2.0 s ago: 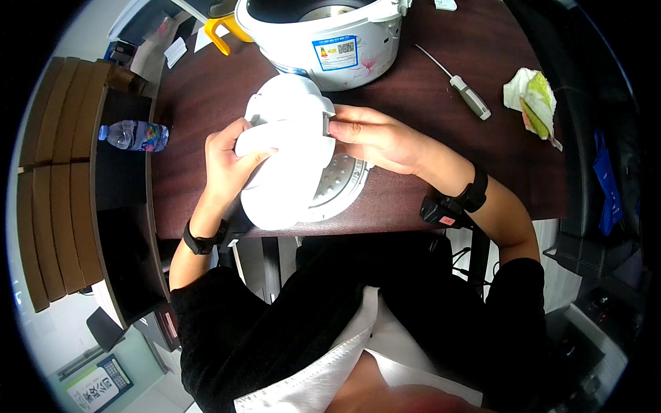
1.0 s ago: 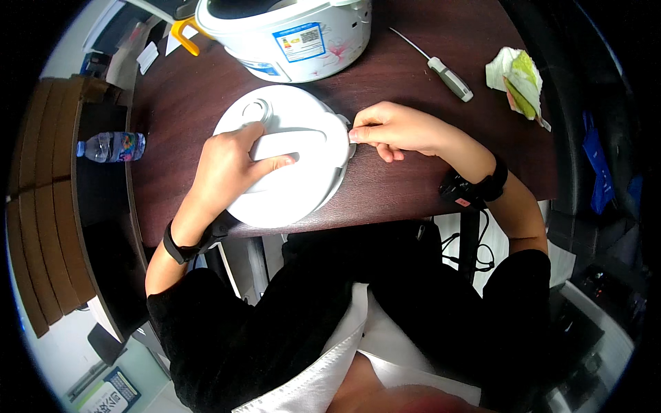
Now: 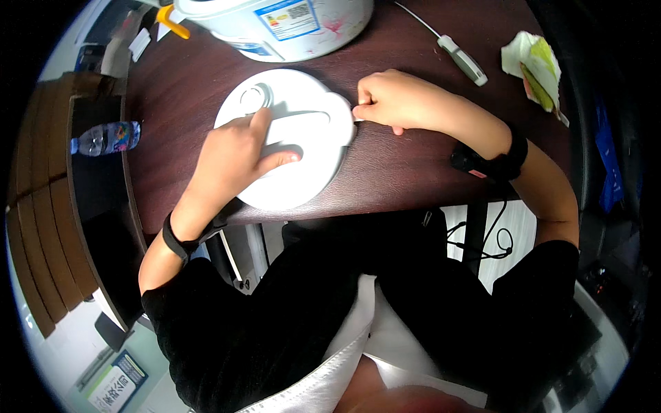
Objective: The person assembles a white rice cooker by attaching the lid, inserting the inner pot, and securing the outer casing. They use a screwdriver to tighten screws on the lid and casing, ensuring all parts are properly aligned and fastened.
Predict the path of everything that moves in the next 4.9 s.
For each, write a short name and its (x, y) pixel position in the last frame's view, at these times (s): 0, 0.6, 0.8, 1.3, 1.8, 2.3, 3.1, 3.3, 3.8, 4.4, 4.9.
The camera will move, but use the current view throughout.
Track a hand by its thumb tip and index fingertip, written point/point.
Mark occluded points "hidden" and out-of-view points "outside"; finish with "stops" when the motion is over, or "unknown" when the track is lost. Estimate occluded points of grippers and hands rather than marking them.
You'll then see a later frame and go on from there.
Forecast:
white outer cooker lid: (284, 139) (273, 143) (271, 143) (269, 143) (271, 140) (271, 142) (304, 133) (302, 133) (248, 119) (243, 136) (159, 39)
left hand: (299, 159)/(263, 125) (244, 114)/(248, 90) (248, 112)/(252, 93) (257, 113)/(254, 96) (238, 121)/(225, 90) (206, 175)/(215, 160) (237, 158)/(249, 142) (236, 152)/(243, 134) (207, 173)/(186, 126) (206, 176)/(172, 140) (94, 127)/(117, 83)
right hand: (356, 115)/(373, 112) (316, 135)/(311, 113) (311, 137)/(302, 115) (310, 143)/(304, 118) (296, 151)/(286, 123) (269, 124)/(301, 76) (326, 124)/(371, 79) (326, 133)/(372, 80) (309, 165)/(337, 44) (316, 146)/(307, 66) (251, 47)/outside

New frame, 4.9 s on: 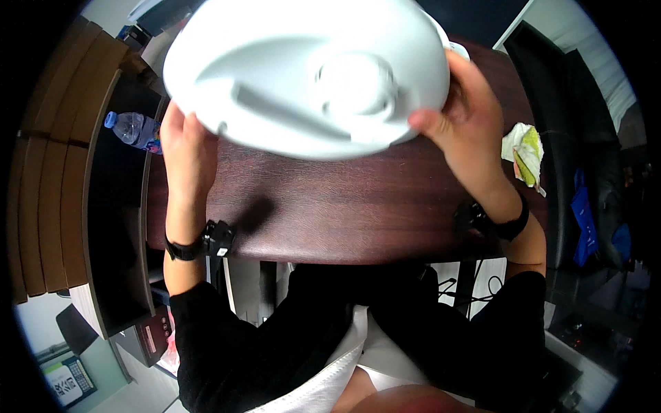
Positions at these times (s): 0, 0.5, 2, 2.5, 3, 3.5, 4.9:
white outer cooker lid: (307, 70) (376, 40) (390, 1) (376, 16) (474, 26) (537, 104) (551, 102)
inner lid with dimpled metal plate: hidden hidden hidden hidden (472, 17) (531, 100) (549, 97)
left hand: (193, 108)/(205, 79) (271, 5)/outside outside outside (470, 38)/outside (543, 174)/(574, 122) (385, 122)/(349, 92)
right hand: (402, 128)/(415, 47) (475, 27)/(446, 15) (467, 38)/(450, 53) (444, 56)/(442, 74) (477, 66)/(500, 37) (507, 108)/(520, 82) (525, 111)/(533, 92)

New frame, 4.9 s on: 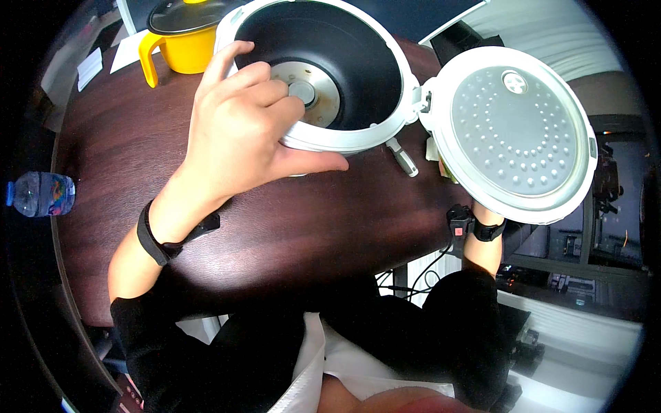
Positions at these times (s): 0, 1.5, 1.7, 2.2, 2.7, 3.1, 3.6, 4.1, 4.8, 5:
white outer cooker lid: (511, 139) (518, 93) (512, 83) (515, 97) (526, 94) (534, 96) (547, 98) (534, 92) (540, 97) (539, 97)
inner lid with dimpled metal plate: (510, 134) (513, 85) (511, 76) (507, 81) (511, 77) (519, 76) (526, 71) (550, 70) (521, 76) (519, 75)
left hand: (327, 160)/(283, 124) (479, 191)/(504, 91) (481, 183)/(524, 100) (466, 181)/(521, 109) (500, 186)/(546, 107) (535, 174)/(558, 123) (572, 154)/(566, 125) (553, 126)/(551, 95) (540, 164)/(562, 125) (540, 164)/(559, 123)
right hand: (486, 148)/(490, 122) (494, 80)/(485, 67) (490, 74)/(475, 60) (478, 79)/(468, 70) (482, 75)/(471, 72) (490, 71)/(475, 63) (497, 76)/(486, 63) (491, 74)/(485, 54) (492, 75)/(477, 76) (491, 72)/(479, 69)

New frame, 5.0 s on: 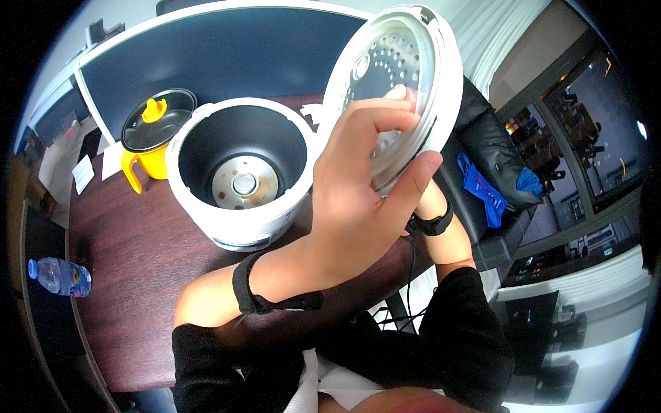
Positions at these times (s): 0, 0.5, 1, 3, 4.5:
white outer cooker lid: (409, 99) (407, 99) (405, 100) (407, 102) (259, 111)
left hand: (417, 159)/(409, 114) (424, 171)/(414, 115) (412, 176)/(398, 119) (425, 172)/(411, 123) (265, 104)/(233, 95)
right hand: (373, 100)/(364, 104) (370, 100)/(363, 101) (361, 102)/(355, 101) (366, 108)/(360, 101) (331, 129)/(301, 148)

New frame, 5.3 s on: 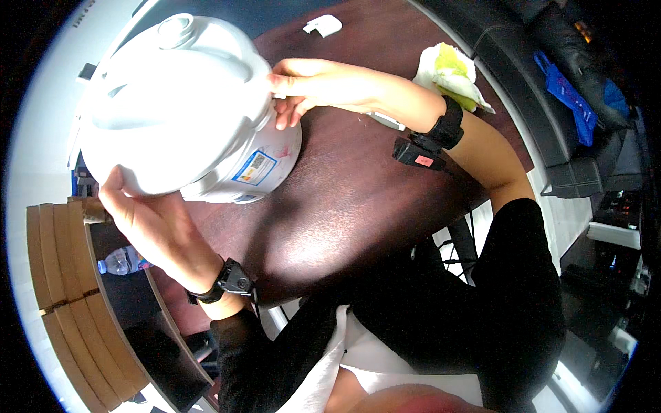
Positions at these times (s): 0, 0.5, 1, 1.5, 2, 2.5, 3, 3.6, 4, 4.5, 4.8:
white outer cooker lid: (174, 105) (175, 121) (185, 124) (187, 128) (187, 133) (197, 124) (209, 125) (211, 136) (207, 119) (195, 128) (197, 127)
white rice cooker body: (229, 150) (229, 150) (229, 150) (229, 150) (220, 158) (218, 162) (224, 167) (227, 173) (225, 156) (213, 163) (212, 164)
left hand: (108, 168)/(114, 144) (111, 171)/(117, 157) (125, 170)/(133, 153) (127, 174)/(137, 159) (140, 165)/(136, 163) (153, 163)/(138, 155) (176, 165)/(145, 143) (232, 195)/(157, 140) (237, 173)/(157, 128) (206, 188)/(136, 125) (204, 185)/(140, 124)
right hand: (261, 81)/(267, 98) (236, 99)/(257, 108) (247, 110)/(255, 108) (261, 91)/(262, 82) (215, 113)/(183, 75) (232, 122)/(199, 109) (255, 75)/(228, 54) (219, 88)/(199, 66) (198, 89)/(196, 66) (213, 93)/(190, 67) (215, 83)/(182, 72)

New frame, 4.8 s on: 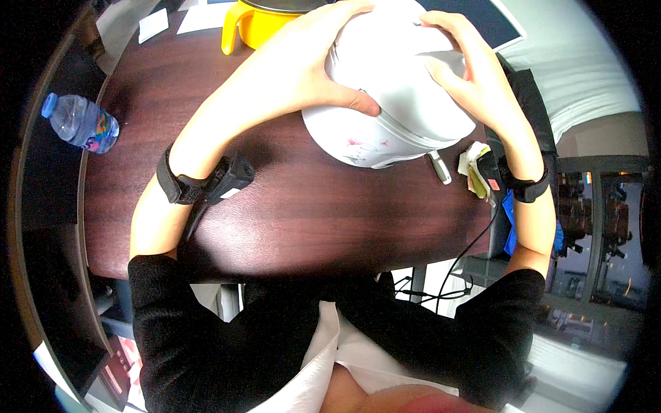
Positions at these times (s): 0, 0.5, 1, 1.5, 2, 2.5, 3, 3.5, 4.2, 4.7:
white outer cooker lid: (403, 68) (424, 61) (470, 48) (494, 36) (504, 36) (502, 37) (422, 64) (406, 69) (409, 72) (411, 70)
inner lid with dimpled metal plate: hidden hidden (456, 54) (480, 37) (495, 36) (494, 37) hidden hidden hidden hidden
white rice cooker body: (376, 105) (386, 98) (385, 90) (386, 90) (389, 90) (389, 90) (384, 95) (377, 101) (388, 106) (389, 108)
left hand: (372, 117)/(385, 1) (378, 98)/outside (355, 107)/(374, 22) (353, 116)/(366, 41) (352, 127)/(366, 44) (352, 128)/(366, 41) (361, 127)/(333, 0) (360, 123)/(368, 8) (367, 128)/(373, 9) (372, 131)/(369, 10)
right hand: (433, 59)/(424, 21) (454, 52)/(445, 25) (482, 39)/(474, 13) (499, 48)/(495, 28) (495, 45)/(492, 31) (494, 55)/(492, 44) (433, 50)/(438, 39) (417, 53)/(424, 40) (433, 54)/(425, 38) (406, 61)/(434, 66)

